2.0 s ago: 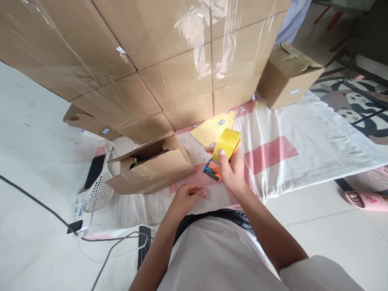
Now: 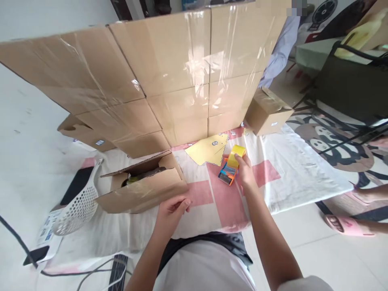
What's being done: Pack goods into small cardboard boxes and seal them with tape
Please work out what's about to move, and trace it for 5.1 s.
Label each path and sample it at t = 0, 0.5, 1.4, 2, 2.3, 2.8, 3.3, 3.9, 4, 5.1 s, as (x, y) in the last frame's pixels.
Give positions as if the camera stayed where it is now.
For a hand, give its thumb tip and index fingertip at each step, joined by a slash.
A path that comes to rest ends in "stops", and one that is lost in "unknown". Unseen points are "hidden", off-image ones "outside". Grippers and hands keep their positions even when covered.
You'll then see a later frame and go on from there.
strip of clear tape: (190, 202) (192, 194) (161, 207) (157, 220) (155, 225) (162, 228) (151, 228) (145, 219) (145, 219) (142, 180)
left hand: (189, 198)/(192, 202) (187, 200)/(193, 200) (155, 206)/(159, 194) (155, 224)/(162, 214) (152, 231)/(159, 219) (157, 234)/(160, 219) (148, 230)/(155, 231) (139, 218)/(146, 217) (138, 217)/(145, 216) (137, 189)/(140, 178)
right hand: (236, 152)/(233, 152) (200, 190)/(198, 188) (170, 217)/(169, 220) (155, 225)/(159, 236) (154, 234)/(163, 246) (165, 236)/(174, 251) (155, 231)/(159, 240) (149, 216)/(147, 222) (148, 214)/(146, 221) (144, 168)/(148, 176)

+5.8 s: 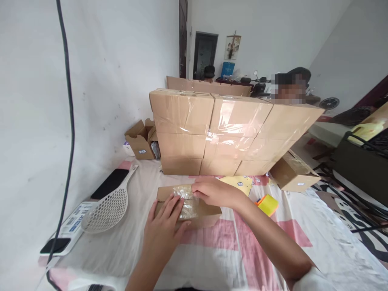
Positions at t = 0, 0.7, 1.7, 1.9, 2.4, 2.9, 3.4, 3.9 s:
small cardboard box: (187, 207) (187, 206) (186, 208) (186, 210) (318, 197) (326, 209) (303, 179) (296, 170)
left hand: (185, 217)/(185, 200) (184, 218)/(185, 199) (169, 220)/(163, 199) (166, 221)/(147, 199) (185, 224)/(176, 204) (187, 227)/(183, 211) (188, 228)/(183, 212) (182, 221)/(179, 219)
right hand: (197, 191)/(203, 199) (197, 187)/(197, 182) (209, 220)/(217, 181) (210, 230)/(220, 183) (335, 225)/outside (324, 219)/(372, 225) (298, 185)/(330, 187) (296, 191)/(327, 190)

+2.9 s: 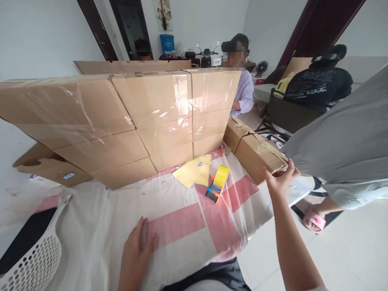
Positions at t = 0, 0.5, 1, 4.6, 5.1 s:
small cardboard box: (261, 158) (244, 140) (240, 134) stops
purple tissue pack: hidden hidden hidden (6, 162) (136, 215)
left hand: (152, 232)/(144, 218) (153, 233)/(146, 218) (141, 232)/(139, 229) (16, 168)/outside (111, 236)/(118, 224)
right hand: (261, 167)/(288, 158) (243, 146)/(263, 139) (240, 153)/(261, 143) unknown

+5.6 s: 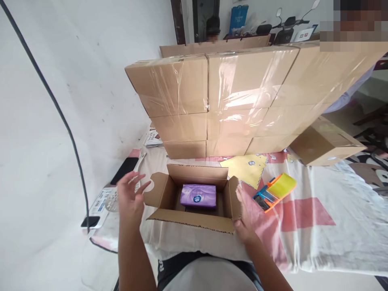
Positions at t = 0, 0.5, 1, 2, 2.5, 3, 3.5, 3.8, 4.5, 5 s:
orange and blue tape dispenser with yellowish roll: (275, 192) (275, 192) (274, 194) (272, 198) (275, 198) (274, 199) (274, 202) (273, 203) (274, 204) (290, 199)
left hand: (141, 192)/(134, 171) (172, 196)/(167, 180) (200, 212)/(198, 192) (269, 217)/(261, 205) (271, 220)/(270, 219) (270, 227)/(255, 225) (268, 223)/(249, 216) (264, 222)/(249, 215) (264, 223)/(257, 216) (263, 220)/(251, 213)
right hand: (234, 219)/(226, 190) (228, 195)/(220, 187) unknown

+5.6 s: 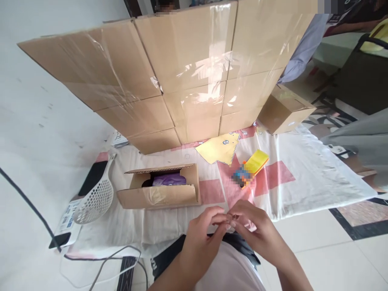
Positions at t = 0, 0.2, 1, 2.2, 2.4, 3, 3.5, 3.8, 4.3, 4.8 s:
strip of clear tape: (231, 221) (214, 220) (174, 191) (176, 186) (177, 184) hidden hidden hidden hidden hidden
small blue and white sticker: (226, 141) (226, 141) (226, 141) (226, 141) (226, 141) (226, 142) hidden hidden hidden (203, 189)
left hand: (227, 225)/(225, 213) (215, 223)/(210, 211) (162, 187)/(167, 181) (173, 198)/(176, 187) (173, 199)/(177, 188) (174, 200)/(177, 188) stops
right hand: (233, 221)/(231, 223) (220, 218)/(219, 225) (179, 180)/(185, 190) (185, 168)/(194, 161) (174, 181)/(186, 167) (228, 145)/(226, 143) (224, 146)/(225, 145) (227, 145)/(226, 147) (221, 134)/(224, 139) (205, 184)/(203, 183)

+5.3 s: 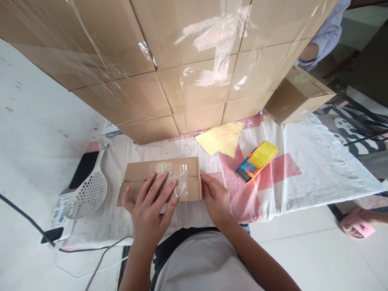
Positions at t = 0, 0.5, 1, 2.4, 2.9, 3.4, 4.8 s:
small cardboard box: (161, 181) (160, 181) (160, 181) (357, 136) (342, 123) (317, 105) (294, 90)
left hand: (172, 194)/(176, 182) (171, 193)/(175, 183) (171, 193)/(175, 184) (189, 193)/(191, 186) (189, 192)/(191, 185) (190, 192)/(192, 186) (89, 121)/(76, 112)
right hand: (206, 183)/(200, 176) (206, 199)/(198, 177) (206, 196)/(197, 175) (321, 162)/outside (310, 150)/outside (294, 132)/(355, 116) (265, 190)/(274, 181)

